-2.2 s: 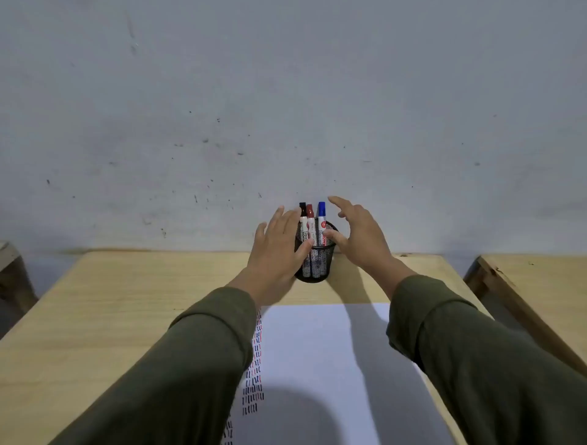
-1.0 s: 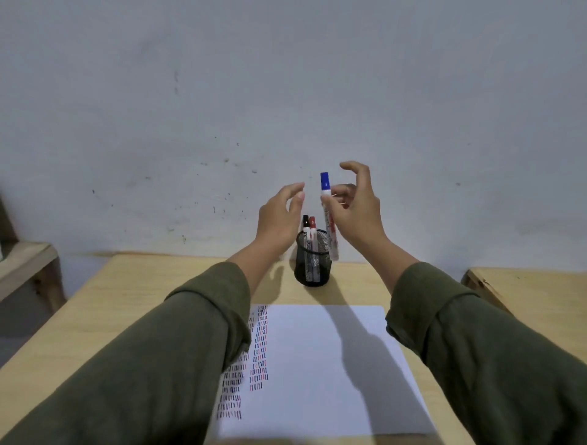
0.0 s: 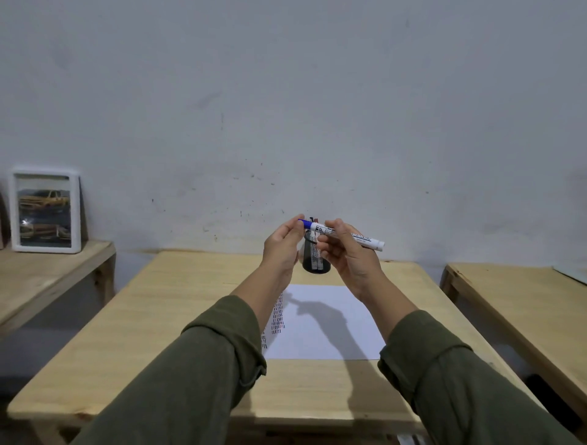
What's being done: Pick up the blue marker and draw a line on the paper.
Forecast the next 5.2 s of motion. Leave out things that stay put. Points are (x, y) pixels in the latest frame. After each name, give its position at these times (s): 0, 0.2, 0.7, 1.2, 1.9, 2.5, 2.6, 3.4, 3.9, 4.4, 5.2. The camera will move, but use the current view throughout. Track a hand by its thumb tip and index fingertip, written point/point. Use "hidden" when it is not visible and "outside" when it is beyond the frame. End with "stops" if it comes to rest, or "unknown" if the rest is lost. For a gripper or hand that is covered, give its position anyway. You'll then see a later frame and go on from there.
blue marker: (339, 234) (336, 237) (320, 275) (307, 311) (308, 317) (305, 318) (304, 318) (305, 276) (309, 263) (312, 262) (324, 217)
blue marker cap: (306, 224) (303, 225) (247, 275) (237, 313) (237, 315) (237, 315) (237, 315) (258, 272) (277, 265) (285, 261) (330, 200)
left hand: (302, 221)/(306, 216) (299, 222)/(305, 216) (250, 269)/(249, 270) (244, 312)/(238, 303) (259, 333)/(228, 297) (259, 333)/(228, 298) (259, 332)/(228, 298) (253, 268)/(257, 267) (272, 258)/(277, 263) (285, 257)/(285, 257) (310, 219)/(303, 215)
right hand: (334, 221)/(325, 224) (331, 223)/(322, 227) (311, 267)/(304, 264) (294, 307)/(296, 310) (297, 319)/(294, 322) (296, 322)/(293, 324) (297, 322)/(294, 323) (293, 273)/(289, 269) (296, 263)/(292, 260) (299, 261)/(293, 257) (327, 228)/(335, 209)

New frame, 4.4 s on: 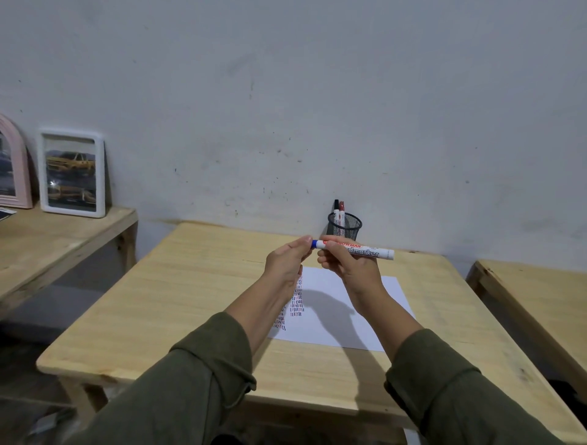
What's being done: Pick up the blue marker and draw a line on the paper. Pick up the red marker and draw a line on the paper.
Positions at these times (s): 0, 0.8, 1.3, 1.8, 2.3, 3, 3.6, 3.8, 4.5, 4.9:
blue marker: (351, 250) (363, 206) (359, 194) (353, 211) (342, 218) stops
red marker: (342, 220) (342, 220) (342, 220) (342, 220) (343, 222) (357, 189) (346, 244) (323, 212) (357, 220) (359, 227)
blue marker cap: (314, 244) (365, 184) (366, 183) (353, 204) (342, 204) stops
red marker cap: (341, 206) (341, 206) (341, 206) (341, 206) (343, 206) (362, 164) (325, 212) (292, 205) (321, 212) (315, 216)
left hand: (312, 240)/(312, 240) (339, 201)/(331, 197) (352, 222)/(334, 208) (349, 227)/(333, 208) (351, 229)/(330, 211) (334, 180)/(333, 178) (322, 206)/(328, 203) (291, 198)/(292, 203) (320, 207)/(323, 210) (312, 206)/(318, 206)
right hand: (327, 245)/(321, 241) (358, 213)/(368, 192) (360, 203)/(366, 176) (349, 222)/(351, 199) (348, 215)/(344, 199) (360, 173)/(376, 162) (328, 219)/(337, 213) (344, 209)/(340, 209) (347, 202)/(334, 209) (339, 213)/(332, 214)

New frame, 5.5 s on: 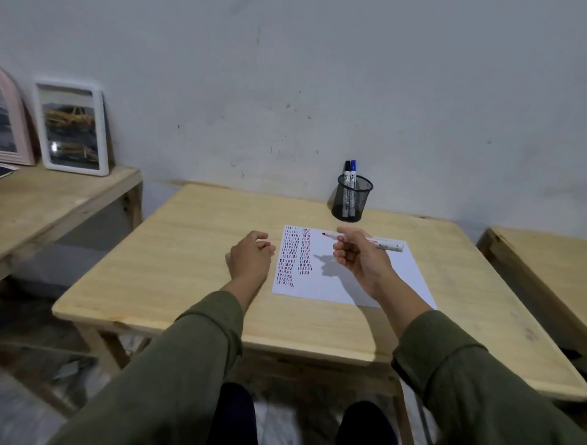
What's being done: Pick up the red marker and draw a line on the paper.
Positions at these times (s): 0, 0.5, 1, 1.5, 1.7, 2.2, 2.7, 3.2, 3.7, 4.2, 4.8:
red marker: (365, 241) (354, 254) (346, 258) (349, 257) (351, 257) (356, 216) (357, 207) (363, 203) (364, 181) (375, 162) (358, 185)
red marker cap: (291, 217) (267, 248) (267, 248) (267, 248) (268, 248) (301, 212) (319, 205) (327, 191) (363, 151) (383, 140) (358, 165)
left hand: (272, 245)/(269, 238) (283, 262)/(244, 244) (285, 271)/(242, 246) (280, 265)/(248, 242) (268, 252)/(266, 233) (299, 208)/(298, 206) (319, 197)/(321, 201) (321, 185)/(324, 183) (351, 162)/(349, 163) (356, 179)/(343, 170) (354, 186)/(343, 173)
right hand: (341, 231)/(338, 231) (330, 257)/(329, 258) (324, 263)/(322, 267) (326, 262)/(323, 265) (327, 259)/(326, 261) (335, 214)/(330, 210) (334, 204)/(328, 202) (344, 195)/(335, 187) (363, 182)/(369, 163) (373, 163)/(382, 132) (358, 179)/(353, 154)

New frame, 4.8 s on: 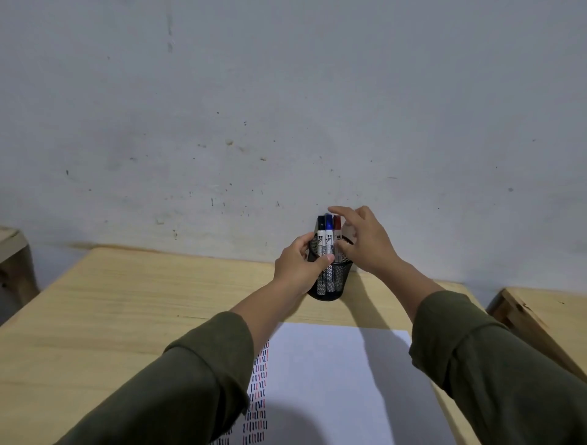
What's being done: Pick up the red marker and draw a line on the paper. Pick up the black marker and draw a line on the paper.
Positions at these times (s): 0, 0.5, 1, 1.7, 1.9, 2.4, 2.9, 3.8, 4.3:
black marker: (322, 251) (329, 250) (359, 218) (334, 360) outside outside outside (330, 424) (325, 425)
black marker cap: (321, 223) (329, 225) (369, 168) (249, 354) (277, 414) (245, 439) (186, 415) (188, 421) (188, 421)
left hand: (332, 257)/(316, 233) (333, 256)/(315, 233) (314, 205)/(318, 203) (264, 327)/(270, 326) (283, 384)/(292, 388) (258, 393)/(274, 418) (194, 414)/(195, 403) outside/(154, 395) outside/(155, 395)
right hand: (338, 241)/(329, 206) (324, 238)/(327, 219) (364, 183)/(388, 171) (367, 390)/(351, 350) (338, 422)/(307, 433) outside outside (296, 426)/outside (292, 430)/outside

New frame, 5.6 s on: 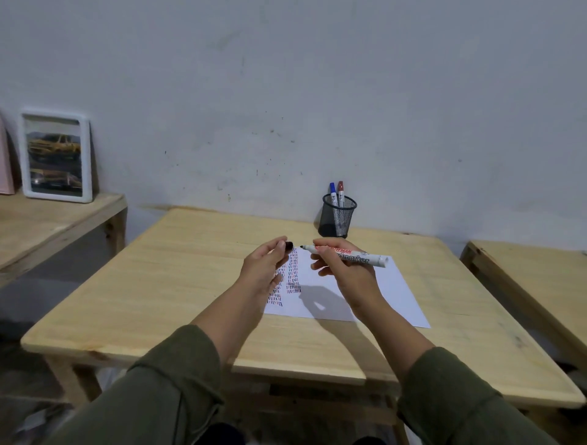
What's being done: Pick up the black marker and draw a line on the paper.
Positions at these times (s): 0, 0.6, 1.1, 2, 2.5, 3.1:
black marker: (346, 255) (346, 257) (346, 256) (358, 197) (342, 187) (334, 204)
black marker cap: (288, 246) (303, 247) (300, 246) (369, 169) (348, 168) (334, 186)
left hand: (287, 242)/(292, 239) (300, 239)/(305, 246) (299, 235)/(303, 240) (323, 194)/(317, 190) (331, 199)/(322, 194) (331, 202)/(325, 196)
right hand: (320, 248)/(314, 244) (316, 248)/(310, 245) (315, 246)/(303, 242) (355, 195)/(376, 162) (342, 189)/(347, 161) (332, 202)/(332, 178)

